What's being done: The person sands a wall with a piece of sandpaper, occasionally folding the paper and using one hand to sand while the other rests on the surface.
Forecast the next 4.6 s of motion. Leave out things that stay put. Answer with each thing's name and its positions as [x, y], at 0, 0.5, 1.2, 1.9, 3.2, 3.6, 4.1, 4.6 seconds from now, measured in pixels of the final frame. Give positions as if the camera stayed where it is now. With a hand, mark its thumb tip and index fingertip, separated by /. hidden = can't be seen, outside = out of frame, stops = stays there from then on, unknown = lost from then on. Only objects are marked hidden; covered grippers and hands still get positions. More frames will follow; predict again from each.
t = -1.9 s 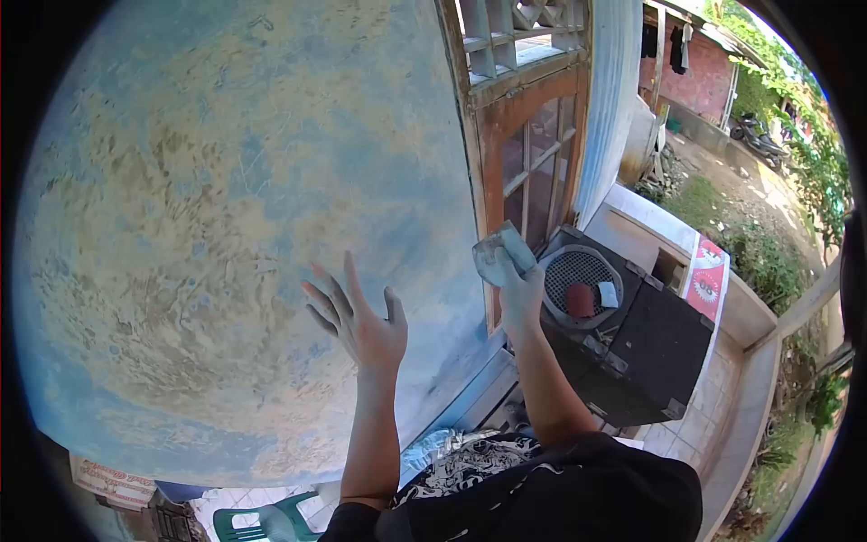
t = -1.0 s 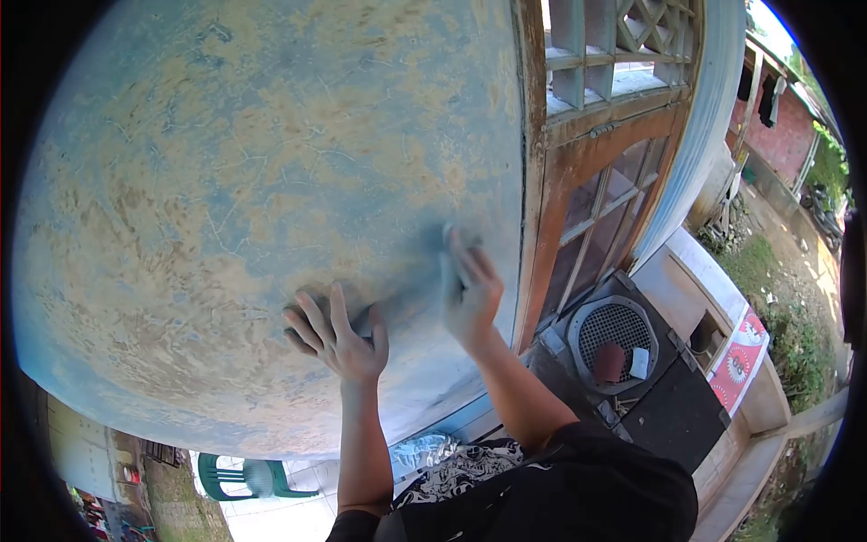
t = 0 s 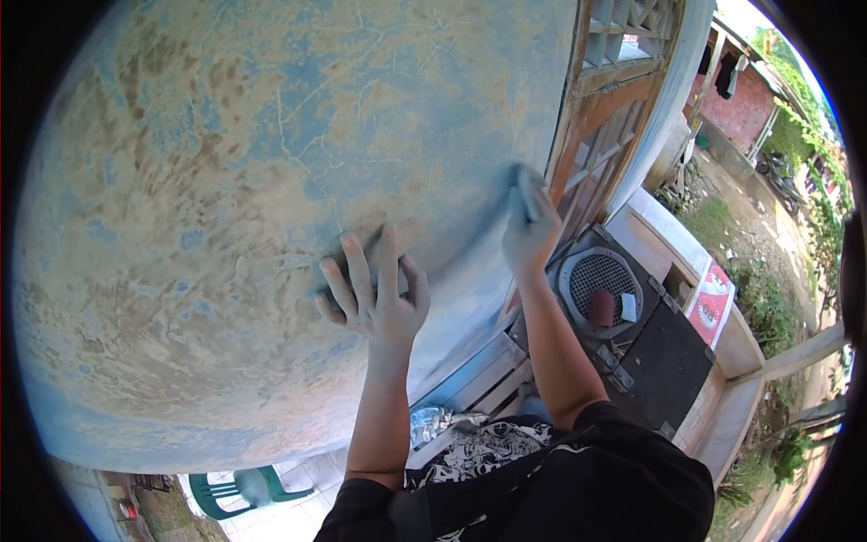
folded gray-blue sandpaper: [526, 191] [552, 177] [517, 187] [528, 183] [514, 185] [528, 185] [527, 173] [515, 184]
left hand: [400, 259]/[382, 228] [400, 258]/[372, 232] [404, 252]/[365, 230] [412, 255]/[378, 239] [420, 257]/[388, 240] [399, 243]/[358, 216] [401, 241]/[361, 214] [407, 243]/[366, 217]
right hand: [518, 191]/[512, 183] [543, 173]/[548, 158] [503, 185]/[508, 156] [516, 190]/[512, 178] [504, 188]/[511, 165] [510, 188]/[501, 181] [508, 176]/[509, 158] [494, 186]/[504, 163]

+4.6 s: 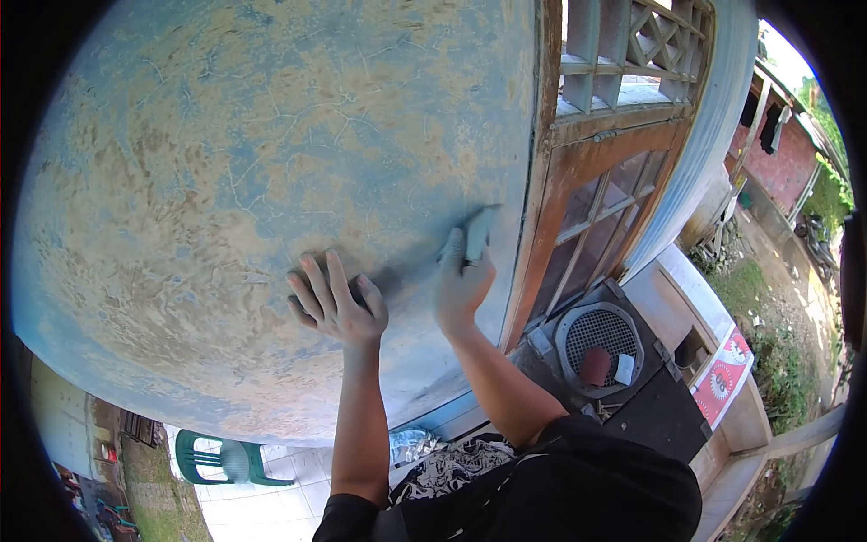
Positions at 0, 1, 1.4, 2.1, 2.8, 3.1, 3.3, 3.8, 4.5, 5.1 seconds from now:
folded gray-blue sandpaper: [478, 233] [494, 229] [513, 236] [411, 241] [327, 326] [326, 354] [343, 345] [325, 386] [316, 355] [347, 347]
left hand: [358, 277]/[323, 250] [363, 279]/[335, 254] [365, 285]/[341, 258] [371, 290]/[354, 265] [322, 345]/[316, 337] [331, 368]/[325, 358] [342, 375]/[321, 336] [334, 395]/[323, 382] [332, 349]/[305, 357] [376, 354]/[339, 342]
right hand: [455, 234]/[471, 212] [468, 229]/[463, 224] [485, 233]/[488, 225] [394, 247]/[394, 252] [350, 316]/[353, 325] [337, 339]/[339, 340] [357, 334]/[365, 341] [366, 338]/[367, 329] [294, 315]/[284, 311] [316, 318]/[301, 318]

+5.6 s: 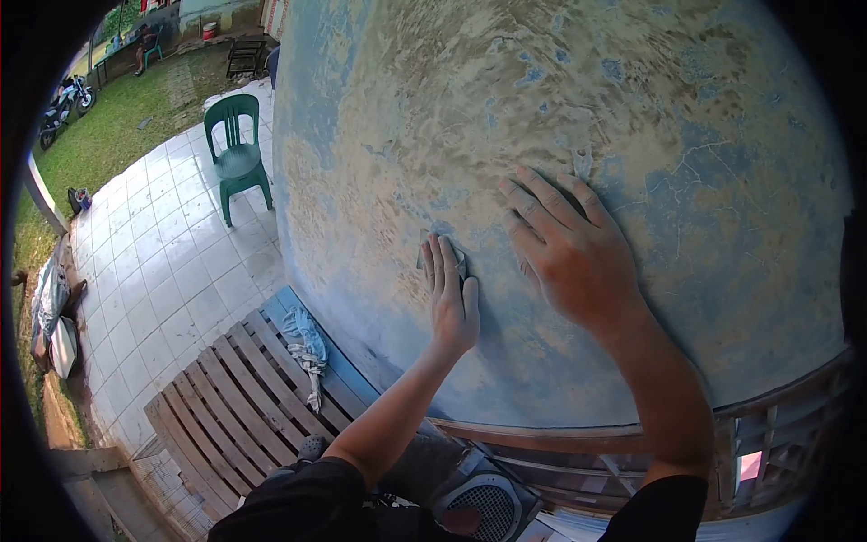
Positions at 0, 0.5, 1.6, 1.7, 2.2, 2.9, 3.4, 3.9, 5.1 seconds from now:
folded gray-blue sandpaper: [443, 260] [427, 250] [516, 279] [480, 232] [485, 239] [481, 226] [579, 291] [529, 279] [485, 269]
left hand: [469, 275]/[440, 238] [451, 269]/[438, 237] [515, 306]/[529, 272] [510, 271]/[516, 232] [497, 275]/[500, 237] [491, 259]/[495, 222] [549, 300]/[564, 265] [510, 294]/[525, 264] [475, 284]/[496, 251]
right hand: [525, 242]/[517, 223] [520, 247]/[517, 228] [619, 312]/[638, 271] [619, 310]/[640, 271] [630, 308]/[646, 273] [632, 306]/[646, 273] [651, 307]/[651, 274] [628, 301]/[647, 268] [608, 291]/[634, 241]

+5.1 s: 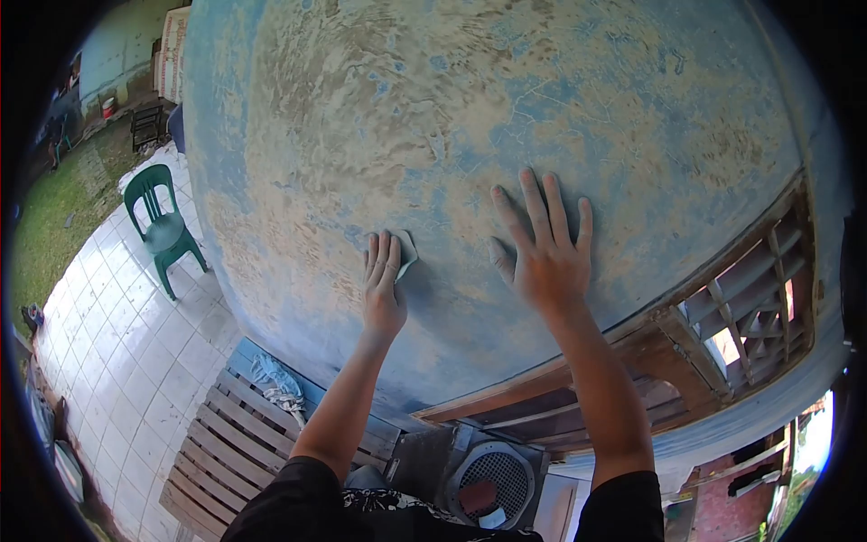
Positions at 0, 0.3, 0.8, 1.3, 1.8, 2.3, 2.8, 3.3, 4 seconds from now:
folded gray-blue sandpaper: [397, 253] [402, 270] [340, 252] [322, 226] [322, 219] [330, 217] [335, 219] [342, 231] [336, 222]
left hand: [393, 269]/[400, 235] [403, 287]/[397, 255] [359, 269]/[337, 242] [339, 251]/[315, 219] [344, 245]/[325, 212] [349, 244]/[330, 209] [353, 247]/[337, 213] [361, 253]/[342, 226] [350, 244]/[335, 214]
right hand: [497, 234]/[500, 186] [451, 221]/[425, 173] [398, 221]/[384, 198] [399, 235]/[394, 223] [393, 233]/[386, 225] [383, 228]/[385, 224] stops

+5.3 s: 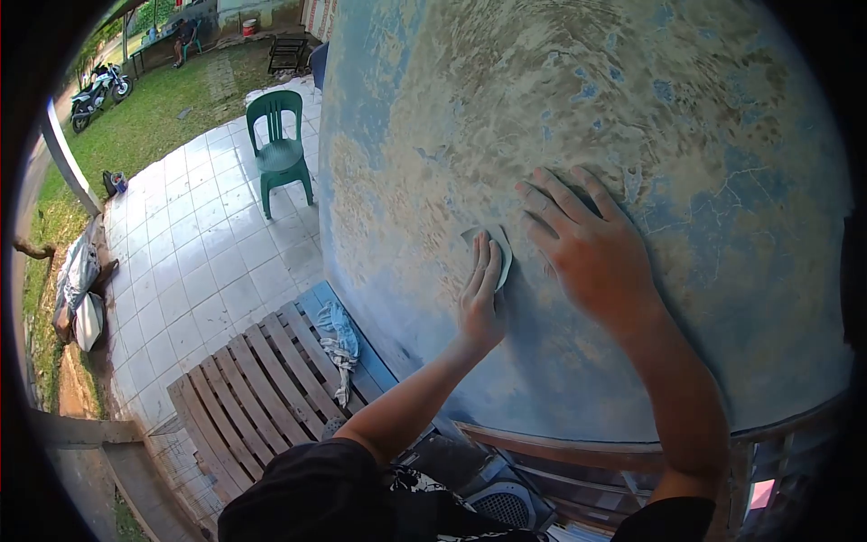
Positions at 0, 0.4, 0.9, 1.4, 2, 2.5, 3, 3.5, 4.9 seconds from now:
folded gray-blue sandpaper: [489, 252] [471, 215] [487, 256] [498, 259] [461, 236] [452, 215] [460, 220] [468, 229] [498, 265]
left hand: [487, 278]/[488, 236] [480, 247]/[473, 207] [486, 290]/[493, 245] [496, 285]/[493, 246] [466, 272]/[475, 231] [459, 250]/[456, 209] [472, 253]/[467, 217] [477, 259]/[473, 225] [493, 296]/[509, 263]
right hand: [545, 241]/[539, 224] [543, 248]/[536, 227] [539, 251]/[533, 228] [535, 244]/[533, 226] [538, 242]/[534, 228] [534, 240]/[536, 230] [537, 251]/[533, 229] [532, 248]/[531, 235] [527, 255]/[529, 244]

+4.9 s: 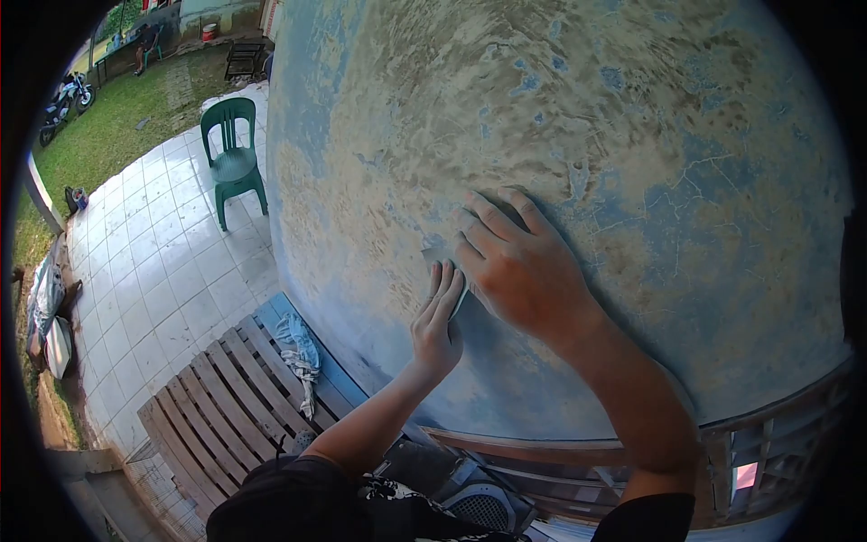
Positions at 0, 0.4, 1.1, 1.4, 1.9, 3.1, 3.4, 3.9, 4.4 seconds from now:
folded gray-blue sandpaper: [443, 271] [439, 271] [452, 287] [380, 242] [453, 282] [403, 321] [378, 321] [396, 321] [392, 321]
left hand: [441, 302]/[454, 268] [444, 302]/[447, 268] [458, 303]/[435, 262] [409, 257]/[378, 229] [474, 305]/[453, 264] [422, 331]/[399, 310] [395, 327]/[372, 315] [412, 333]/[391, 321] [408, 333]/[388, 317]
right hand: [468, 260]/[471, 249] [462, 270]/[463, 256] [464, 268]/[457, 242] [463, 273]/[455, 248] [497, 290]/[489, 268] [454, 322]/[446, 305] [455, 321]/[447, 306] [451, 326]/[450, 318] [438, 326]/[436, 317]

